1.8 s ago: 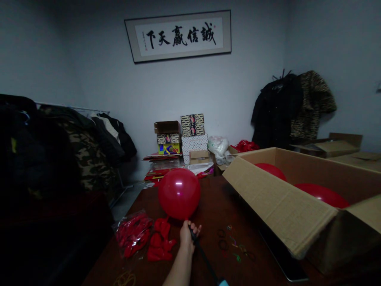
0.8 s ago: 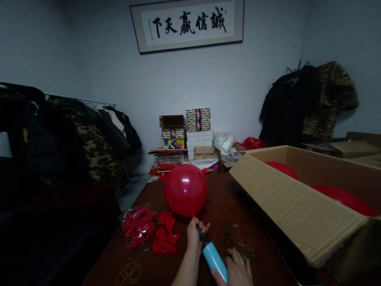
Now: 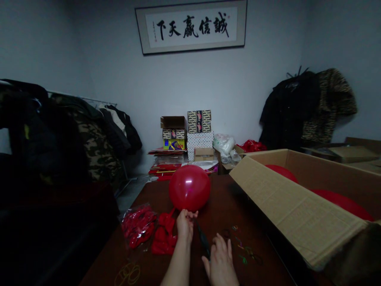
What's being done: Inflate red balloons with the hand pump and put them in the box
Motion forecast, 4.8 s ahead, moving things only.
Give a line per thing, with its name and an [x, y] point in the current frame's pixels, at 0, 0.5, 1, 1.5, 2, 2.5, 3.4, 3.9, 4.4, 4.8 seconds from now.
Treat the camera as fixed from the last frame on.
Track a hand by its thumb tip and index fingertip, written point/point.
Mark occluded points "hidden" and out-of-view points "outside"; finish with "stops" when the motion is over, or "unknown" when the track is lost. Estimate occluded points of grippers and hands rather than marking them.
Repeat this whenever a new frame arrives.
inflated red balloon: [190, 188] [175, 181] [168, 175] [201, 188] [176, 190] [207, 199] [193, 200] [183, 207] [166, 216] [168, 212]
blue hand pump: [207, 251] [205, 258] [215, 269] stops
small rubber band: hidden hidden hidden hidden hidden hidden hidden [200, 200] [181, 204] [178, 212]
left hand: [187, 207]/[187, 216] [176, 206]/[181, 213] [176, 204]/[181, 212] [173, 211]/[176, 214] [181, 210]/[184, 207] [187, 204]/[190, 204] [183, 209]/[184, 210] [187, 205]/[188, 205] [182, 210]/[184, 208] [176, 210]/[177, 210]
right hand: [206, 252]/[210, 245] [201, 235]/[206, 236] [188, 214]/[180, 203] [180, 204]/[179, 203] [185, 207]/[180, 204] [237, 214]/[234, 205] unknown

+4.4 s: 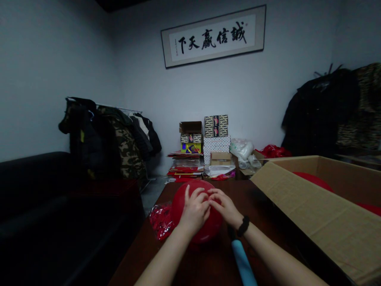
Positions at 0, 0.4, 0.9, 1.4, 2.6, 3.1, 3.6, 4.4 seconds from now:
inflated red balloon: [197, 211] [198, 208] [205, 214] [213, 216] [223, 209] [210, 207] [217, 207] [225, 213]
left hand: [211, 207]/[212, 205] [205, 206]/[206, 207] [217, 211]/[217, 213] [215, 212]/[217, 211] [210, 210]/[213, 210] [209, 209]/[212, 207] [207, 214]/[208, 218] [210, 217]/[211, 219]
right hand: [209, 201]/[209, 203] [212, 215]/[214, 216] [217, 196]/[211, 189] [211, 199]/[211, 188] [212, 212]/[208, 205] [212, 211]/[210, 211] [211, 217]/[208, 217] [209, 213]/[206, 213]

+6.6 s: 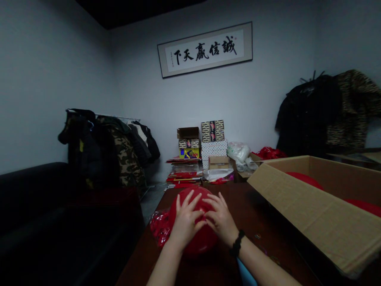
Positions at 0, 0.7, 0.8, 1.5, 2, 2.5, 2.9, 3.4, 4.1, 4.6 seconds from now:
inflated red balloon: [195, 222] [197, 222] [197, 223] [188, 221] [191, 222] [204, 223] [205, 219] [213, 219] [207, 226] [209, 221]
small rubber band: hidden hidden hidden [213, 202] [213, 203] [215, 209] [214, 206] [216, 205] [216, 211] [217, 206]
left hand: [202, 221]/[206, 216] [205, 216]/[209, 218] [206, 215]/[210, 217] [211, 212]/[216, 207] [208, 209]/[212, 209] [205, 208]/[208, 210] [208, 213]/[211, 213] [210, 211]/[212, 212] [210, 213]/[213, 214] [213, 215]/[216, 215]
right hand: [207, 218]/[203, 219] [207, 212]/[206, 215] [208, 213]/[207, 216] [212, 207]/[210, 211] [217, 203]/[213, 207] [223, 210]/[225, 212] [221, 203]/[218, 200] [222, 202]/[217, 197] [218, 203]/[222, 211] [220, 198]/[217, 194]

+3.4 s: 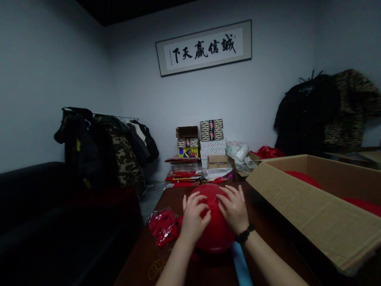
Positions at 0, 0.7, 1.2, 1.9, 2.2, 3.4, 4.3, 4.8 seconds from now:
inflated red balloon: [212, 218] [205, 225] [208, 220] [213, 216] [219, 220] [215, 219] [206, 204] [217, 232]
right hand: [220, 201]/[215, 196] [217, 203]/[221, 210] [219, 197]/[216, 194] [222, 197]/[217, 191] [219, 195]/[216, 192] [214, 209]/[212, 207] [213, 208]/[211, 206] [212, 207]/[210, 206]

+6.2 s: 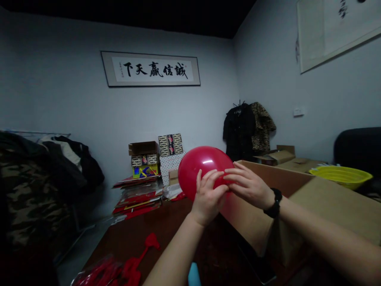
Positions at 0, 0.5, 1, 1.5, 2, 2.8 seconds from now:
inflated red balloon: [206, 176] [245, 158] [260, 171] [280, 164] [263, 166] [259, 166]
left hand: [226, 192]/[229, 191] [256, 184]/[258, 183] [256, 193]/[259, 188] [251, 191]/[252, 183] [248, 190]/[248, 183] [243, 194]/[244, 186]
right hand: [231, 190]/[227, 188] [261, 181]/[256, 180] [274, 187]/[269, 187] [290, 161]/[298, 152] [294, 164]/[297, 160] [270, 173]/[272, 162]

